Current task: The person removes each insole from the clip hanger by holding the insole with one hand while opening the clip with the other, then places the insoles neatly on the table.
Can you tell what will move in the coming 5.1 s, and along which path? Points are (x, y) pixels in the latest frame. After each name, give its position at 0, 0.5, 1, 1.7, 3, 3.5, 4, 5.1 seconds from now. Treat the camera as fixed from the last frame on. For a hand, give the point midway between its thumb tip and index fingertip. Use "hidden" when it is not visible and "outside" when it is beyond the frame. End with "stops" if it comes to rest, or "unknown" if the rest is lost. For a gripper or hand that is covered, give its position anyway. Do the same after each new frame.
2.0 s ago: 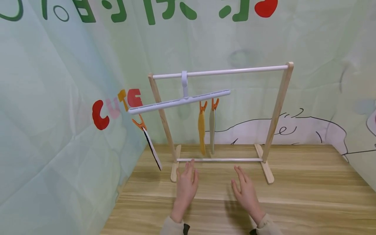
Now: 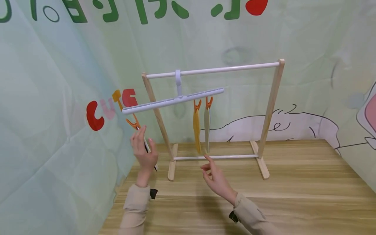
black insole with white backing: (147, 148) (147, 148) (147, 148) (156, 152) (163, 161) stops
orange clip: (135, 123) (135, 123) (136, 123) (140, 125) (145, 129) (146, 129) (143, 128) (143, 129)
left hand: (141, 131) (123, 124) (126, 121) (132, 121) (140, 125) (137, 125) (132, 122) (133, 124)
right hand: (197, 162) (194, 163) (189, 161) (184, 162) (166, 171) (166, 175) stops

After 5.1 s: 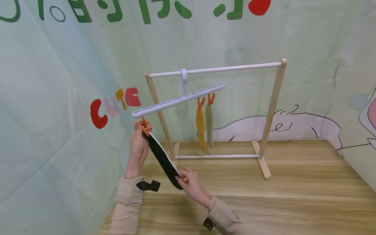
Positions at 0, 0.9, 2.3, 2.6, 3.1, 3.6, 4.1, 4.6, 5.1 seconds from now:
black insole with white backing: (164, 161) (168, 163) (189, 166) (193, 168) (208, 168) (221, 169) (234, 174) (240, 180) (244, 181)
orange clip: (145, 127) (145, 128) (141, 127) (140, 125) (136, 123) (133, 120) (134, 119) (137, 122) (137, 122)
left hand: (135, 122) (135, 121) (131, 119) (130, 118) (128, 118) (125, 118) (126, 120) (138, 129) (154, 144)
right hand: (169, 175) (174, 178) (193, 181) (198, 185) (208, 187) (219, 187) (230, 188) (237, 193) (242, 194)

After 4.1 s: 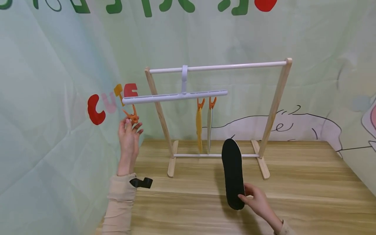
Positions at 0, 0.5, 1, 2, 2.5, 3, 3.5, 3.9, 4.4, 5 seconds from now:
black insole with white backing: (233, 174) (239, 179) (243, 181) (244, 184) (246, 186) stops
left hand: (124, 117) (137, 126) (153, 142) (161, 155) (163, 153) (165, 148) (164, 142) (164, 137) (167, 128) (171, 121)
right hand: (229, 188) (236, 193) (241, 194) (244, 194) (247, 194) (249, 196) (251, 196) (253, 195) (255, 192) (245, 180)

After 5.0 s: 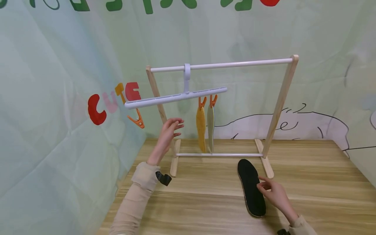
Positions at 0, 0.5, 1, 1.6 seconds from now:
left hand: (173, 120) (177, 114) (183, 107) (188, 100)
right hand: (249, 180) (240, 170) (225, 157) (215, 145)

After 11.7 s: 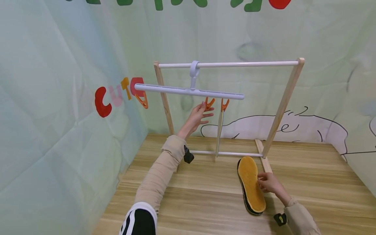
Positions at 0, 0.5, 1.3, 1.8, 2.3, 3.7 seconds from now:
yellow insole: (251, 184) (252, 185) (252, 193) stops
right hand: (250, 178) (247, 175) (231, 148) (218, 132) (212, 132) (212, 137)

